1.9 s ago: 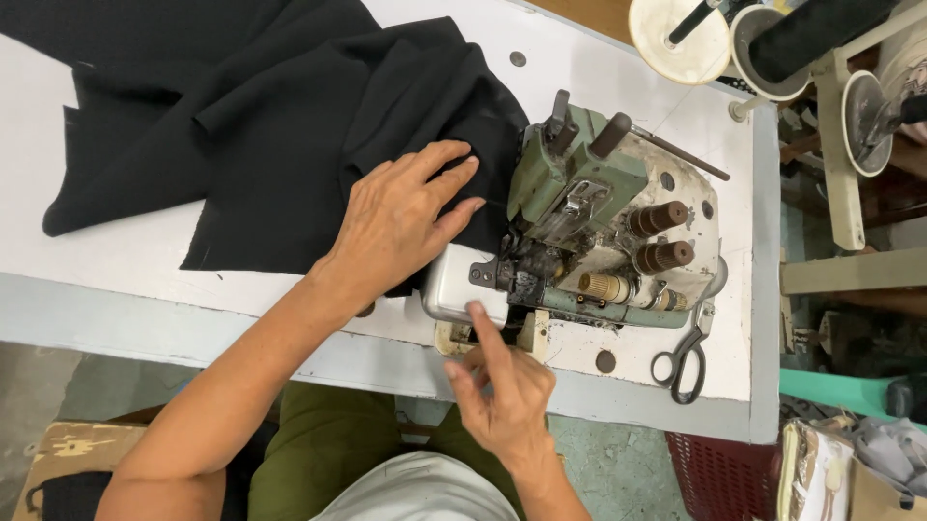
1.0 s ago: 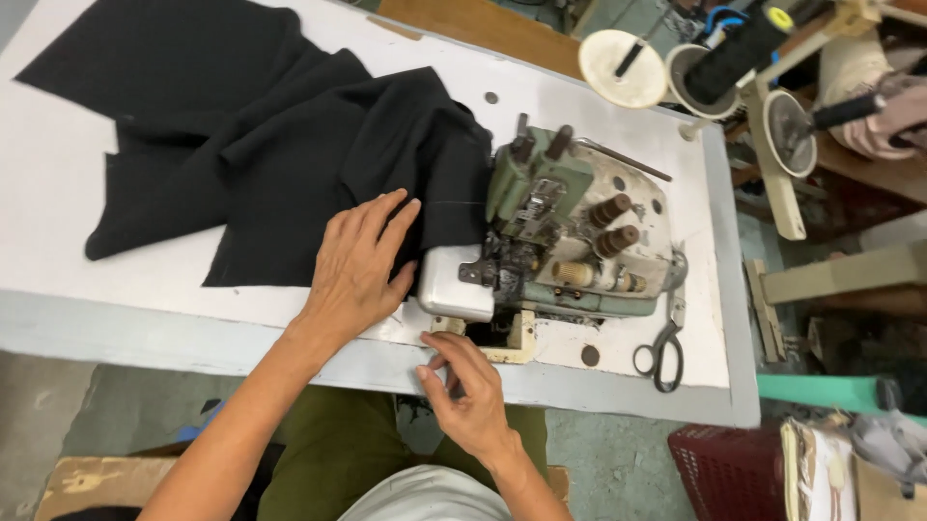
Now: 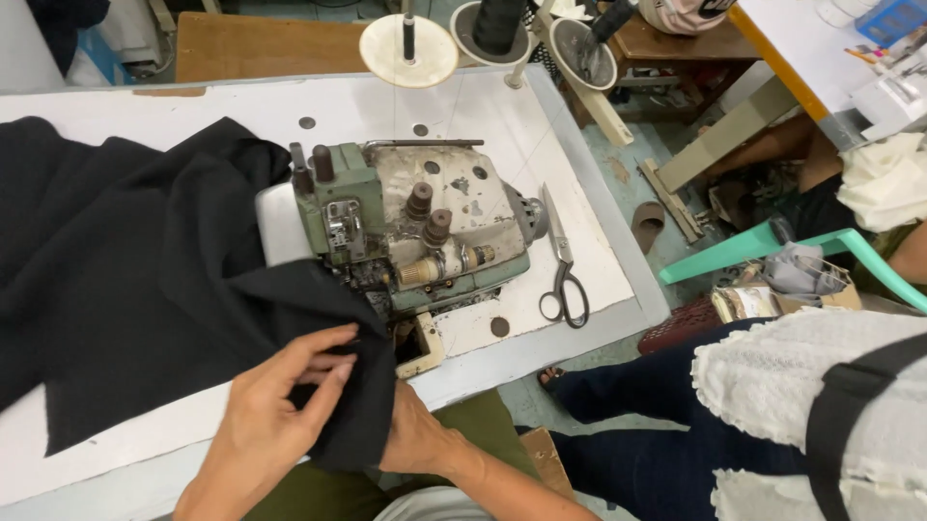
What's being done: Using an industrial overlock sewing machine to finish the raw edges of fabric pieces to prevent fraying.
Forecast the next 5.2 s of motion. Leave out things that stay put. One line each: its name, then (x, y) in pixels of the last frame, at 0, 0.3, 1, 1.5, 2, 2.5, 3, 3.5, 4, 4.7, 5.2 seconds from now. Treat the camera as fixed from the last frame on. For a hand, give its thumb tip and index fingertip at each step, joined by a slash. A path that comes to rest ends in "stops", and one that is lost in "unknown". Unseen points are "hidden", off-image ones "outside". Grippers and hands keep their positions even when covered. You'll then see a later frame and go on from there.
black fabric piece: (152, 268) (119, 302) (79, 312) (84, 316) (105, 311) (110, 304) (98, 311) (112, 302) (114, 298) (117, 297) (108, 293)
left hand: (339, 373)/(350, 340) (334, 354)/(333, 327) (294, 355)/(311, 368) (314, 348)/(333, 351) unknown
right hand: (336, 438)/(347, 395) (299, 491)/(314, 376) (342, 441)/(375, 446) (349, 472)/(377, 468) (346, 463)/(343, 441) (346, 476)/(349, 434) (338, 473)/(352, 464) (394, 451)/(391, 441) (396, 420)/(401, 434) (394, 419)/(392, 419) (392, 420)/(389, 385)

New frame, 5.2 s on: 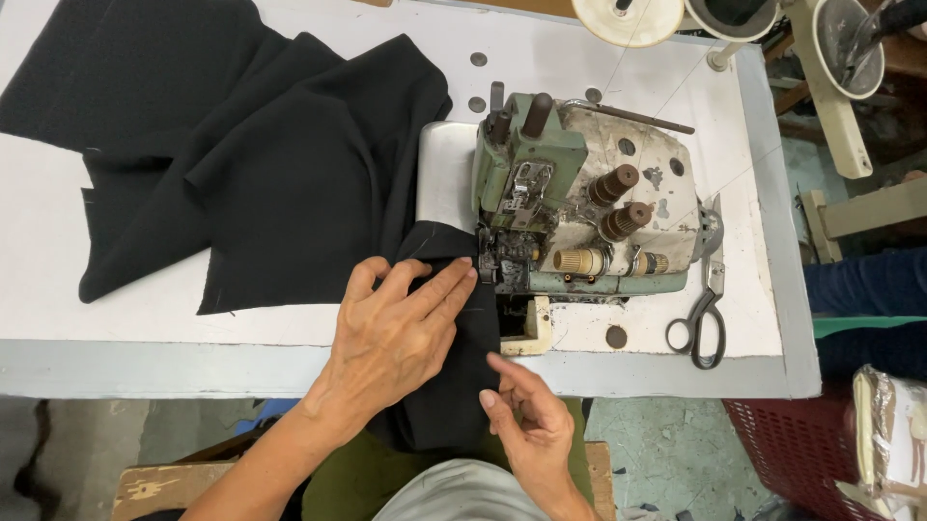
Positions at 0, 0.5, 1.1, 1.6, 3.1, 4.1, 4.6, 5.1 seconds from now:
black fabric piece: (281, 188) (279, 187) (271, 188) (276, 192) (271, 196) (276, 189) (275, 186) (266, 202)
left hand: (446, 294)/(470, 272) (446, 292)/(471, 269) (458, 300)/(468, 269) (464, 299)/(471, 271) (465, 233)/(468, 203) (461, 166)/(464, 145) (460, 142)/(461, 125) (350, 240)/(333, 190)
right hand: (488, 394)/(494, 358) (496, 389)/(470, 380) (471, 422)/(456, 419) (488, 435)/(460, 426) (506, 397)/(462, 394) (504, 346)/(462, 347) (508, 328)/(469, 322) (466, 376)/(467, 350)

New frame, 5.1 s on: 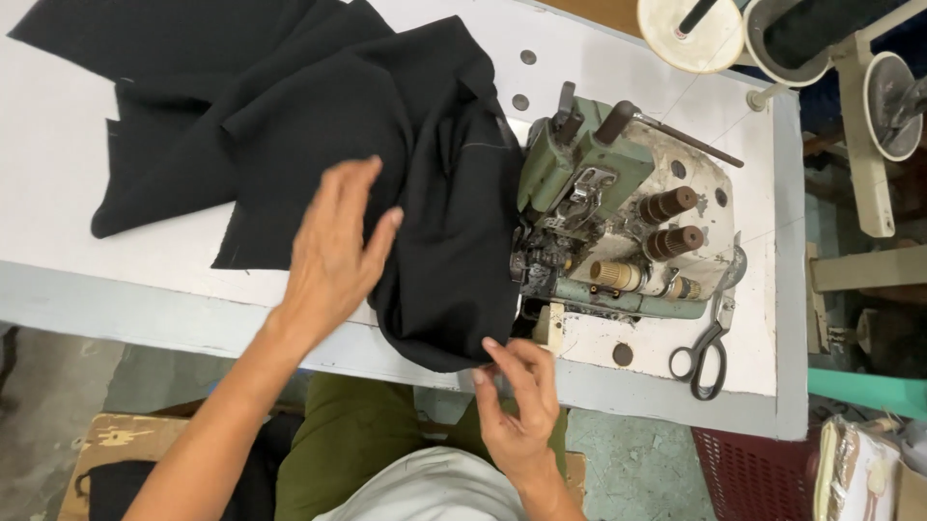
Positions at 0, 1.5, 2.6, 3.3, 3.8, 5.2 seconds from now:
black fabric piece: (311, 159) (325, 178) (331, 172) (330, 168) (327, 165) (324, 152)
left hand: (390, 213)/(382, 159) (494, 301)/(496, 280) (492, 291)/(499, 269) (497, 253)/(502, 230) (502, 213)/(505, 191) (505, 115)/(493, 119)
right hand: (482, 368)/(489, 342) (461, 454)/(446, 439) (471, 450)/(454, 438) (468, 441)/(455, 433) (476, 416)/(463, 411) (487, 360)/(477, 352)

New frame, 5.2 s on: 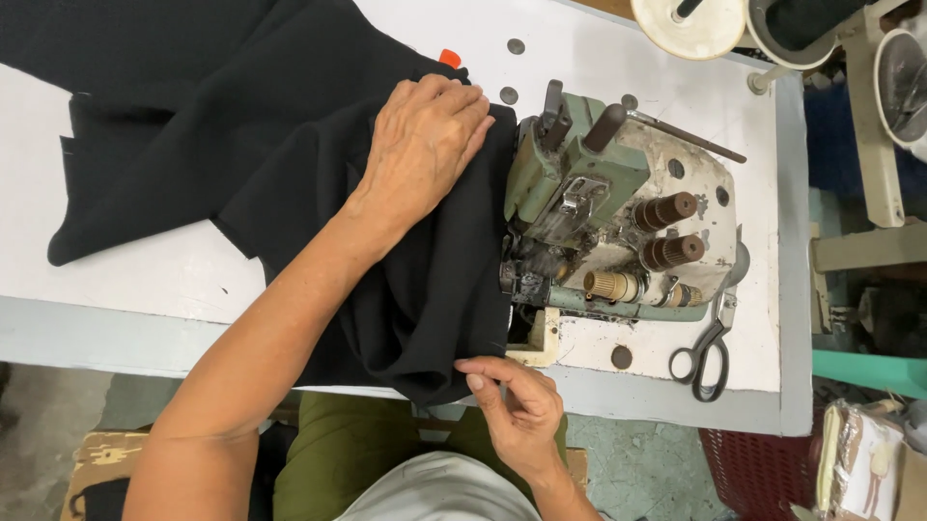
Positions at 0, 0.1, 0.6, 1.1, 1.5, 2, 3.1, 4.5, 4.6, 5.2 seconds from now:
black fabric piece: (290, 162) (290, 162) (286, 162) (284, 165) (294, 159) (303, 189) (299, 181) (293, 171) stops
left hand: (485, 112)/(473, 117) (486, 104)/(470, 116) (483, 100)/(479, 91) (413, 289)/(406, 234) (338, 238)/(343, 173) (486, 337)/(485, 307) (478, 318)/(483, 289) (488, 210)/(494, 183) (491, 201)/(496, 174) (498, 152)/(502, 129)
right hand: (475, 376)/(465, 367) (474, 371)/(465, 363) (479, 364)/(472, 355) (442, 379)/(444, 358) (521, 463)/(494, 413) (479, 463)/(463, 417) (453, 465)/(492, 489) (462, 411)/(503, 438) (462, 404)/(502, 434) (463, 380)/(501, 411)

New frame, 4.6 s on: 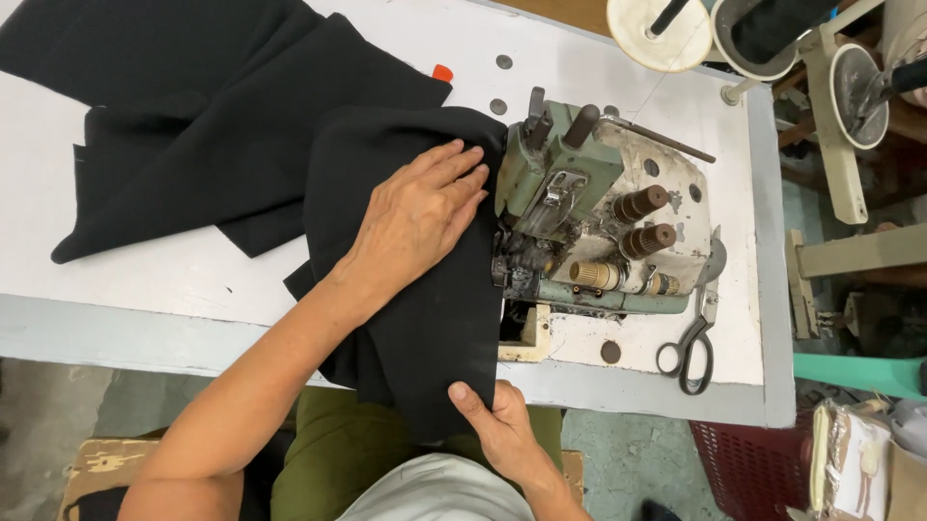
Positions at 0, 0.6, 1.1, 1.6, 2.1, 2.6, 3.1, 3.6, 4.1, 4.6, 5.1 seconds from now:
black fabric piece: (297, 166) (296, 161) (297, 160) (298, 176) (297, 174) (297, 169) (295, 164) (292, 163) (293, 161) (310, 150) (306, 160)
left hand: (479, 192)/(484, 168) (486, 149)/(489, 128) (490, 120)/(491, 105) (459, 292)/(453, 262) (462, 298)/(457, 267) (460, 279)/(457, 250) (464, 249)/(461, 221) (468, 223)/(466, 196) (472, 205)/(470, 177) (475, 192)/(477, 163) (474, 309)/(500, 285)
right hand: (456, 387)/(494, 415) (456, 363)/(493, 393) (459, 335)/(499, 367) (512, 355)/(500, 328) (503, 371)/(496, 326) (495, 368)/(489, 325) (489, 363)/(484, 319) (487, 356)/(483, 313) (485, 339)/(486, 296) (485, 335)/(489, 287) (486, 341)/(491, 302)

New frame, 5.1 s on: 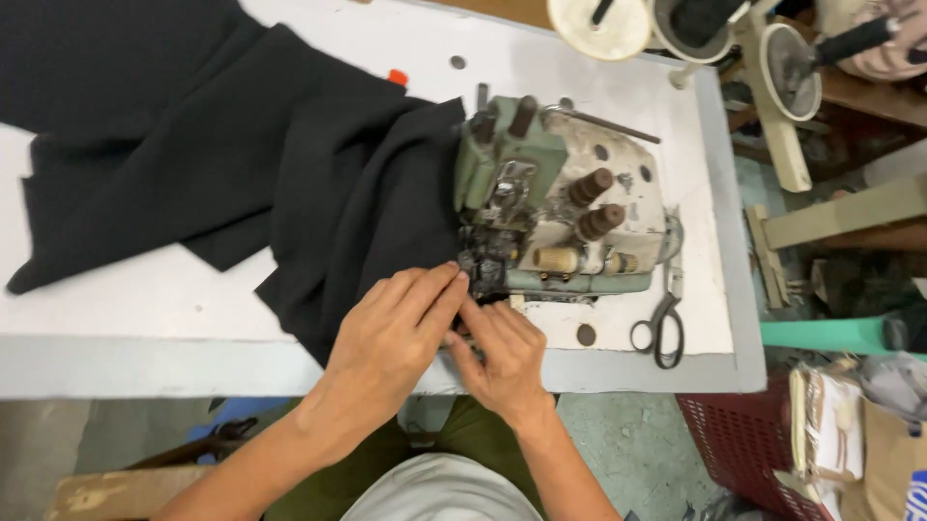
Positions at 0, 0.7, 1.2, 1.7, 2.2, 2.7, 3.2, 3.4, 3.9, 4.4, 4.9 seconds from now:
black fabric piece: (258, 171) (254, 176) (254, 169) (251, 164) (250, 162) (244, 161) (212, 169) (212, 169) (205, 166) (267, 171) (229, 181)
left hand: (439, 302)/(460, 277) (428, 305)/(448, 301) (421, 305)/(446, 299) (417, 290)/(444, 286) (420, 266)/(446, 259) (400, 239)/(443, 231) (428, 387)/(418, 364) (456, 431)/(455, 396) (336, 248)/(353, 222) (337, 331)/(338, 306) (419, 275)/(424, 244)
right hand: (452, 332)/(456, 295) (465, 351)/(465, 310) (462, 350)/(456, 312) (457, 339)/(455, 300) (457, 320)/(460, 281) (465, 361)/(463, 323) (445, 371)/(438, 337) (386, 376)/(376, 342) (370, 397)/(361, 376) (413, 361)/(395, 334) (431, 338)/(421, 339)

